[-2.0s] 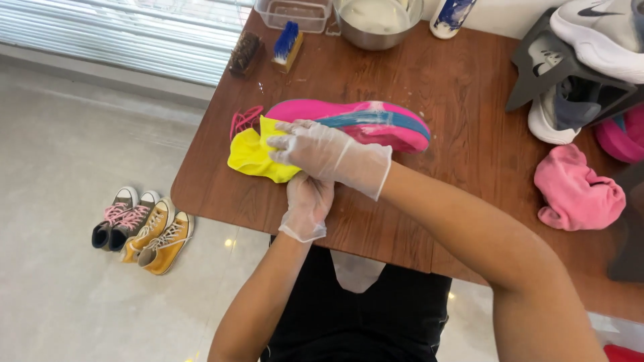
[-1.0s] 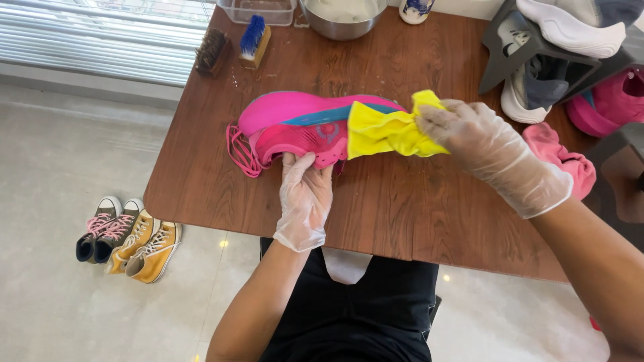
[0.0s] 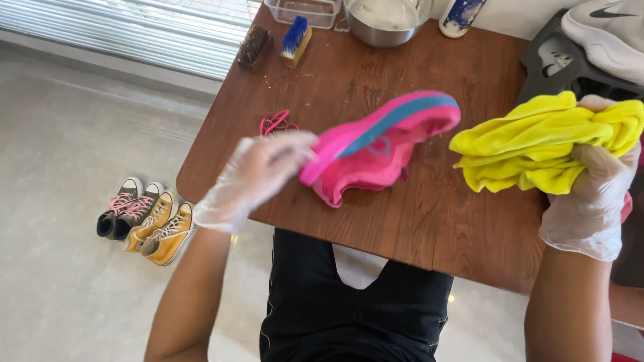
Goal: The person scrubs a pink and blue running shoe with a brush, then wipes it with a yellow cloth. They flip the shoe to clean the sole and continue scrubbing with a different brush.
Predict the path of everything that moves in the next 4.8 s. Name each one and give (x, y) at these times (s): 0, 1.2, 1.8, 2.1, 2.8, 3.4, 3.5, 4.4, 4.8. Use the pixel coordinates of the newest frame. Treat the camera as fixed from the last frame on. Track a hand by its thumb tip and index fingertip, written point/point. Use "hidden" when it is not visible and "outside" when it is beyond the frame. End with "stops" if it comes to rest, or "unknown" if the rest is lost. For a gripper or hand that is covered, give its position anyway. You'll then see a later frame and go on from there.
pink and blue running shoe: (375, 144) (379, 151) (370, 147) (372, 151) (367, 137) (358, 135) (358, 129) (353, 132) (348, 140)
yellow cloth: (543, 143) (495, 142) (393, 133) (387, 152) (541, 109) (425, 112) (446, 102) (401, 89) (403, 110)
left hand: (303, 152)/(319, 143) (351, 187)/(359, 188) (374, 166)/(365, 149) (373, 173)/(367, 153) (370, 149)/(363, 148) (373, 123)/(367, 129) (377, 120)/(369, 128) (362, 95)/(342, 115) (358, 137)/(341, 134)
right hand: (576, 148)/(587, 106) (500, 144)/(519, 102) (389, 158)/(386, 124) (388, 164)/(375, 146) (545, 106)/(566, 73) (428, 127)/(420, 116) (459, 122)/(457, 103) (413, 113)/(398, 78) (394, 141)/(401, 111)

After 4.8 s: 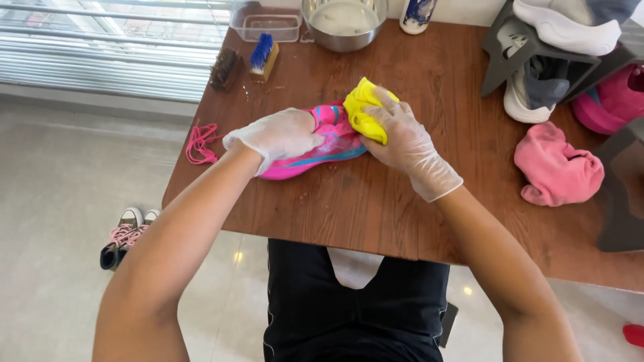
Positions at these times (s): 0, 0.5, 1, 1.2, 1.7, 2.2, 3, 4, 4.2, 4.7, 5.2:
pink and blue running shoe: (317, 144) (332, 145) (333, 130) (341, 135) (341, 149) (337, 153) (333, 158) (332, 157) (329, 157) (340, 138) (345, 115)
yellow cloth: (368, 109) (364, 97) (355, 162) (342, 196) (439, 104) (385, 111) (375, 125) (385, 122) (371, 124) (380, 125) (351, 206)
left hand: (324, 140)/(310, 140) (350, 127)/(349, 130) (354, 122)/(356, 127) (348, 136)/(349, 140) (345, 162)/(339, 156) (351, 157)/(348, 156) (345, 102)/(341, 111) (335, 164)/(328, 169) (331, 159)/(324, 166) (356, 133)/(352, 142) (372, 116)/(370, 123)
right hand: (365, 139)/(368, 110) (366, 124)/(373, 95) (340, 195)/(338, 165) (345, 221)/(337, 190) (414, 102)/(436, 67) (365, 129)/(372, 97) (348, 116)/(355, 104) (374, 125)/(396, 100) (360, 142)/(380, 97) (379, 135)/(388, 99) (356, 217)/(353, 187)

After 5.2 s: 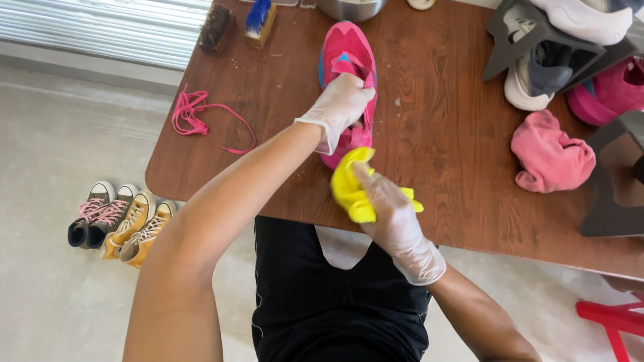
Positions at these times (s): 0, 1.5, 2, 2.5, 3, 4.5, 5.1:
pink and blue running shoe: (347, 93) (349, 89) (357, 132) (365, 130) (359, 133) stops
yellow cloth: (357, 187) (506, 96) (462, 47) stops
left hand: (376, 95)/(373, 103) (313, 81)/(303, 59) (298, 149)/(312, 154) (349, 128)/(355, 98) (346, 120)/(356, 98) (336, 132)/(339, 119) (335, 132)/(339, 119)
right hand: (357, 198)/(357, 168) (516, 86)/(538, 61) (463, 26)/outside (432, 74)/(440, 48) (378, 126)/(359, 123) (376, 157)/(368, 133) (376, 162)/(369, 132)

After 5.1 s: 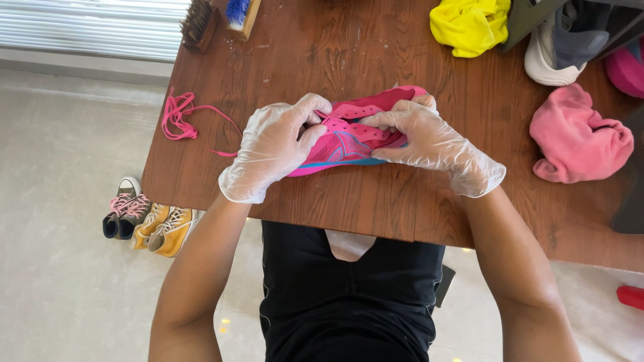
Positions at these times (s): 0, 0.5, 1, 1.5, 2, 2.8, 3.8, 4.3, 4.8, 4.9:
pink and blue running shoe: (347, 133) (343, 136) (339, 133) (332, 134) (333, 128) (335, 121) (341, 110) stops
left hand: (322, 130)/(325, 116) (339, 176)/(341, 174) (320, 165)/(319, 153) (290, 103)/(281, 123) (280, 91)/(279, 98) (280, 93)/(281, 93) (268, 45)/(273, 53) (253, 46)/(259, 40) (255, 55)/(266, 58) (258, 54)/(268, 58)
right hand: (372, 157)/(363, 125) (376, 163)/(370, 149) (377, 139)/(372, 132) (411, 117)/(397, 82) (394, 106)/(397, 76) (398, 96)/(398, 74) (413, 90)/(421, 61) (450, 80)/(420, 64) (456, 87)/(421, 73) (457, 84)/(425, 70)

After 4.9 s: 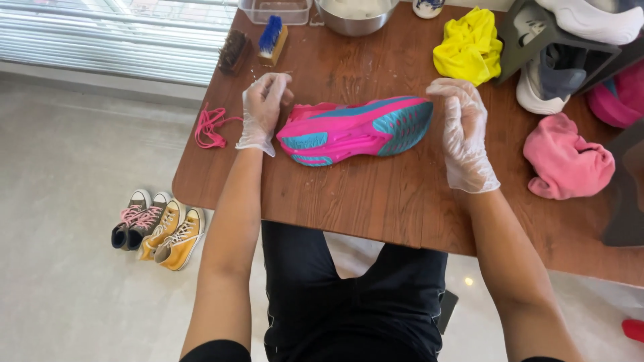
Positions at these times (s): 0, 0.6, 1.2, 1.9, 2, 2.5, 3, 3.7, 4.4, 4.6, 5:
wooden brush with blue bristles: (272, 40) (272, 40) (267, 56) (280, 40) (282, 41) (292, 40) outside outside outside outside outside
left hand: (283, 79)/(291, 83) (298, 84)/(303, 87) (304, 93)/(304, 89) (300, 90)/(302, 92) stops
right hand: (454, 104)/(427, 94) (351, 71)/(345, 63) (279, 57)/(261, 57) (283, 43)/(277, 20) (286, 43)/(282, 24) (295, 49)/(306, 31) (311, 4)/outside outside outside outside outside

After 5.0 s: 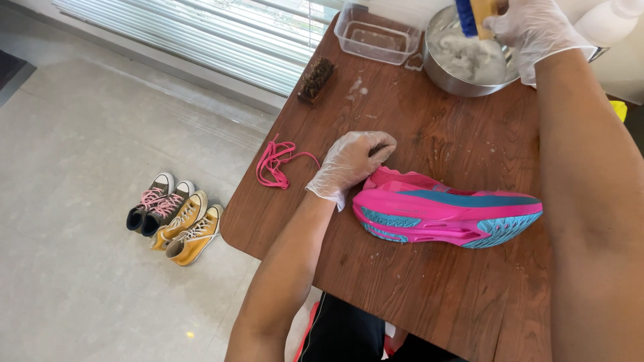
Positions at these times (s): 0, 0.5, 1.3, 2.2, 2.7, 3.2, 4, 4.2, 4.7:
wooden brush with blue bristles: (477, 15) (463, 18) (450, 18) (445, 28) (458, 46) (379, 19) (385, 33) (394, 7) (519, 78)
left hand: (391, 148)/(392, 150) (390, 148)/(392, 149) (390, 148)/(393, 150) (391, 148)/(394, 148) (393, 148)/(395, 149) (391, 153)/(395, 152) (392, 153)/(394, 154) (393, 152)/(396, 152) (412, 156)/(415, 154)
right hand: (491, 26)/(491, 26) (468, 23)/(468, 15) (456, 10)/(461, 7) (441, 40)/(451, 22) (466, 50)/(473, 35) (411, 14)/(404, 13) (408, 39)/(396, 29) (394, 21)/(410, 5) (522, 85)/(521, 66)

